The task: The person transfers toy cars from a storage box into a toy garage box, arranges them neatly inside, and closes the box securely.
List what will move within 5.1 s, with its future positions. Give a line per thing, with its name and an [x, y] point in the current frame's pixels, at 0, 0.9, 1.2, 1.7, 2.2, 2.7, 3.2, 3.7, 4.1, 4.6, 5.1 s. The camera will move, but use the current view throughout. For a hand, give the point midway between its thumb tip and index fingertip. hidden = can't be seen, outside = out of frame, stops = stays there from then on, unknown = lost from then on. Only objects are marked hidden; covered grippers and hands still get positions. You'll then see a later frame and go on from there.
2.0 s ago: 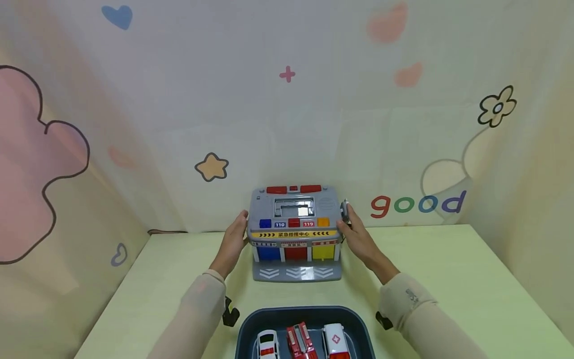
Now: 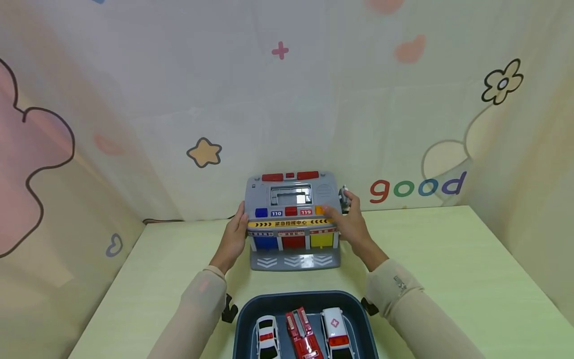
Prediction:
right hand: [335, 197] [335, 197] [335, 198] [336, 197] [336, 197] [341, 201] [342, 213] [339, 227] [341, 236] [342, 254] [338, 272]

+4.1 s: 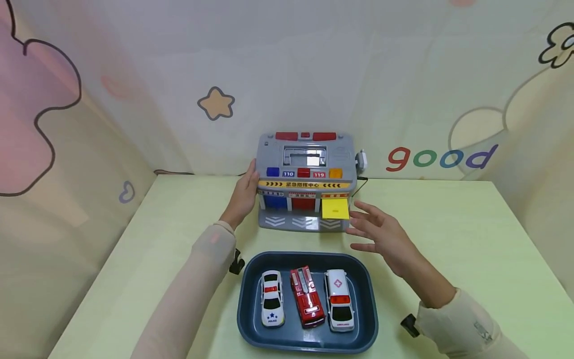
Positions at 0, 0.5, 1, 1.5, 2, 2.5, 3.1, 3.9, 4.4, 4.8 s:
right hand: [352, 206] [352, 224] [346, 241] [344, 250] [343, 257] [337, 266] [335, 277] [334, 281] [332, 283] [330, 284]

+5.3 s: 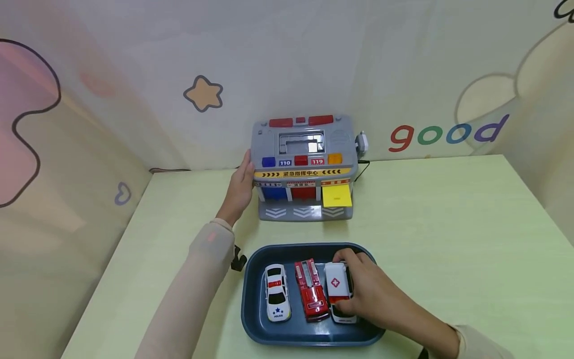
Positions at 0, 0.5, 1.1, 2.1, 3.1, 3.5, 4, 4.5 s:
white toy ambulance: [339, 293] [343, 286] [354, 263] [361, 239] [358, 233] [353, 225] [349, 221] [345, 219]
right hand: [331, 278] [336, 269] [349, 243] [360, 222] [356, 218] [349, 213] [346, 209] [345, 207]

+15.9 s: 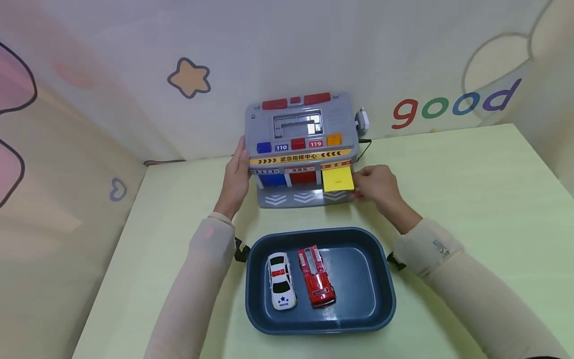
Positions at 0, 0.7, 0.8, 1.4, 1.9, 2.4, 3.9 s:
right hand: [352, 177] [337, 156] [335, 157] [335, 157] [335, 154] [334, 154] [305, 157]

